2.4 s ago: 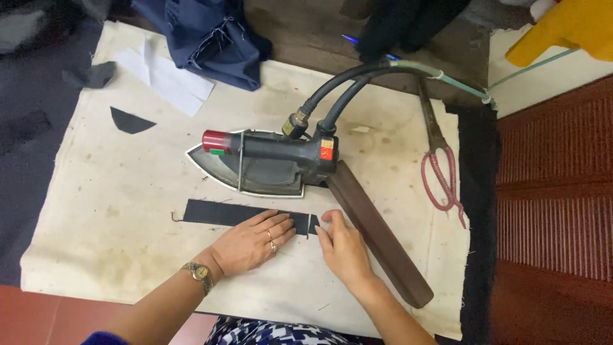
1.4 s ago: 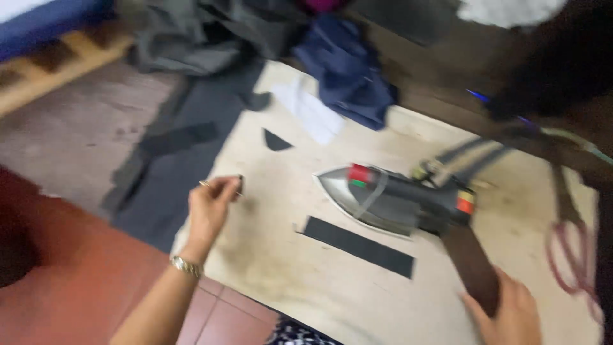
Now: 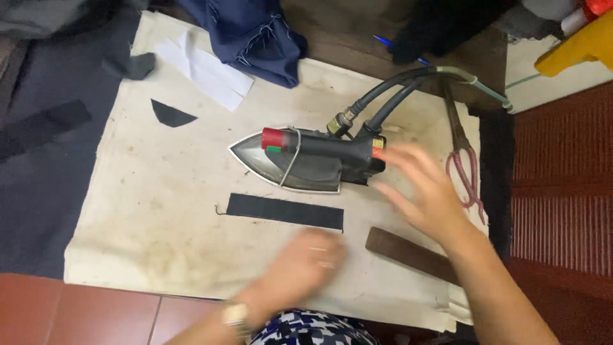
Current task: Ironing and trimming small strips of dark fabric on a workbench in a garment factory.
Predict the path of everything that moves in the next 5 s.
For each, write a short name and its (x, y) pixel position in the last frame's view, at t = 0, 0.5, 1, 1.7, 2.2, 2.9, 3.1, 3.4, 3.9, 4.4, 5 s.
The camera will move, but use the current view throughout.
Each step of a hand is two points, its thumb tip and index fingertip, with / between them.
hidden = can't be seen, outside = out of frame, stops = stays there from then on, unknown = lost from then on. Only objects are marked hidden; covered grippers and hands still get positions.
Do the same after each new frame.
steam iron with red-tipped handle: (306, 158) (303, 163) (304, 162) (305, 163) (366, 176) (414, 232) (409, 234) (388, 228) (339, 228) (328, 224) (286, 213)
long brown wooden block: (421, 259) (429, 263) (352, 305) (135, 196) (140, 190) (313, 164) (315, 164) stops
left hand: (323, 259)/(331, 260) (411, 256)/(420, 251) (304, 301)/(319, 280) (120, 244)/(86, 225) (133, 232)/(99, 213) (294, 178)/(301, 149) (300, 177)/(304, 148) (293, 157)/(295, 131) (227, 228)/(234, 212) (229, 221)/(233, 211) (186, 212)/(196, 201)
right hand: (378, 192)/(380, 163) (287, 171)/(313, 153) (284, 163)/(319, 152) (288, 161)/(322, 152) (356, 174)/(387, 173) (424, 249)/(430, 230) (416, 250)/(419, 229) (396, 241)/(406, 226) (336, 239)/(364, 239) (311, 238)/(343, 237) (262, 225)/(300, 223)

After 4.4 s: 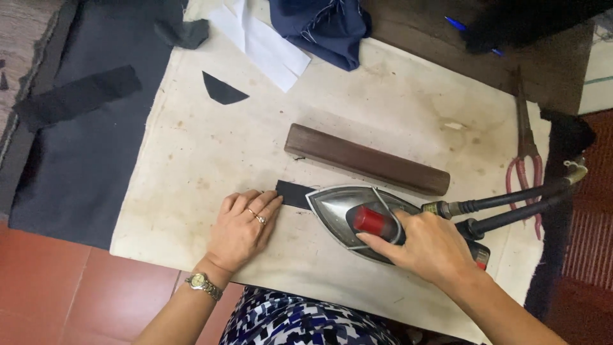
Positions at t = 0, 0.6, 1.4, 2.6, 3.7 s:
steam iron with red-tipped handle: (383, 226) (343, 212) (398, 246) (437, 268) (336, 219)
long brown wooden block: (367, 160) (367, 160) (367, 163) (375, 171) (368, 168)
left hand: (276, 211)/(280, 201) (236, 199)/(246, 188) (343, 173)/(360, 146) (344, 169)/(348, 135) (188, 191)/(184, 191)
right hand: (367, 241)/(399, 242) (320, 223)/(356, 224) (371, 247)/(407, 260) (415, 266)/(456, 284) (325, 242)/(350, 230)

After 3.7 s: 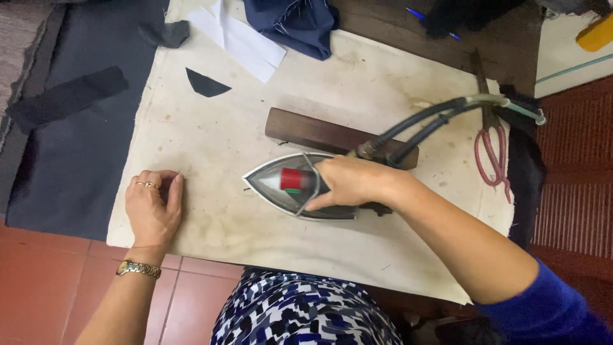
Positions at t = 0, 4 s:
steam iron with red-tipped handle: (316, 186) (358, 194)
left hand: (178, 177)/(174, 178) (122, 25)/(108, 29)
right hand: (307, 207)/(330, 195) (531, 163)/(534, 160)

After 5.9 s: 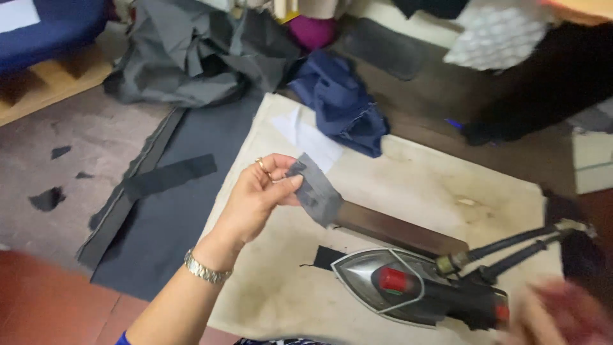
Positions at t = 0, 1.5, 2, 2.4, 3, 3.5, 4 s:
large red-handled scissors: (565, 311) (404, 171) (408, 180) (401, 182) (405, 178) (396, 179) (385, 177)
crumpled dark gray fabric scrap: (314, 189) (341, 210) (348, 217) (350, 211) (352, 220) (351, 221) (349, 225)
left hand: (300, 179)/(300, 169) (347, 232)/(351, 221) (358, 245)/(360, 223) (356, 236)/(357, 219) (355, 228)/(342, 210) (354, 223)/(343, 207) (345, 226)/(341, 209)
right hand: (543, 287)/(557, 339) (369, 220)/(386, 216) (370, 228)/(384, 210) (371, 219)/(388, 205) (371, 217)/(391, 206) (366, 219)/(387, 204) (359, 222)/(376, 202)

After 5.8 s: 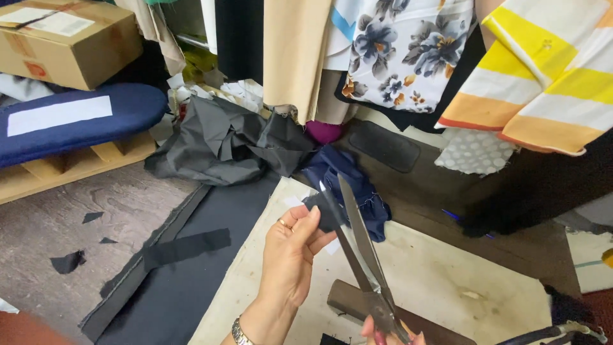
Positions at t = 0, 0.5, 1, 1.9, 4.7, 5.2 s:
large red-handled scissors: (380, 302) (383, 304) (462, 300) outside (526, 308) (526, 308)
crumpled dark gray fabric scrap: (323, 210) (324, 212) (319, 218) (272, 246) hidden hidden
long dark fabric strip: (187, 247) (187, 247) (187, 247) (187, 247) (139, 218) (169, 225)
left hand: (315, 210)/(308, 211) (314, 215)/(310, 214) (307, 220)/(303, 220) (256, 248)/(257, 248) (142, 200)/(108, 194) (291, 257)/(300, 249)
right hand: (350, 325)/(388, 329) (373, 337)/(413, 340) outside/(448, 333) outside outside outside

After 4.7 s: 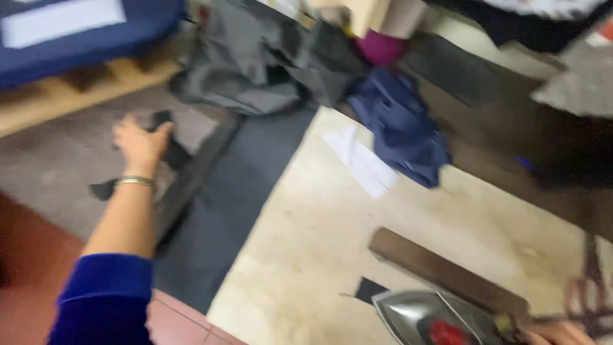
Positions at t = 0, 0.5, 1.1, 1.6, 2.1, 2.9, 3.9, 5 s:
steam iron with red-tipped handle: (445, 328) (445, 328) (457, 335) (396, 310) stops
long brown wooden block: (447, 275) (447, 275) (384, 233) (324, 211) (390, 236) (455, 262) (463, 260) (470, 255)
long dark fabric strip: (170, 146) (203, 161) (203, 161) hidden hidden hidden hidden hidden
left hand: (170, 126)/(134, 118) (337, 202)/(347, 194) (355, 250)/(365, 220) (298, 232)/(293, 199) (367, 250)/(374, 221) (429, 256)/(445, 238) (440, 257)/(453, 238) (435, 254)/(452, 235)
right hand: (530, 332)/(519, 339) outside/(473, 339) outside (405, 328)/(414, 317) (409, 329)/(416, 319) stops

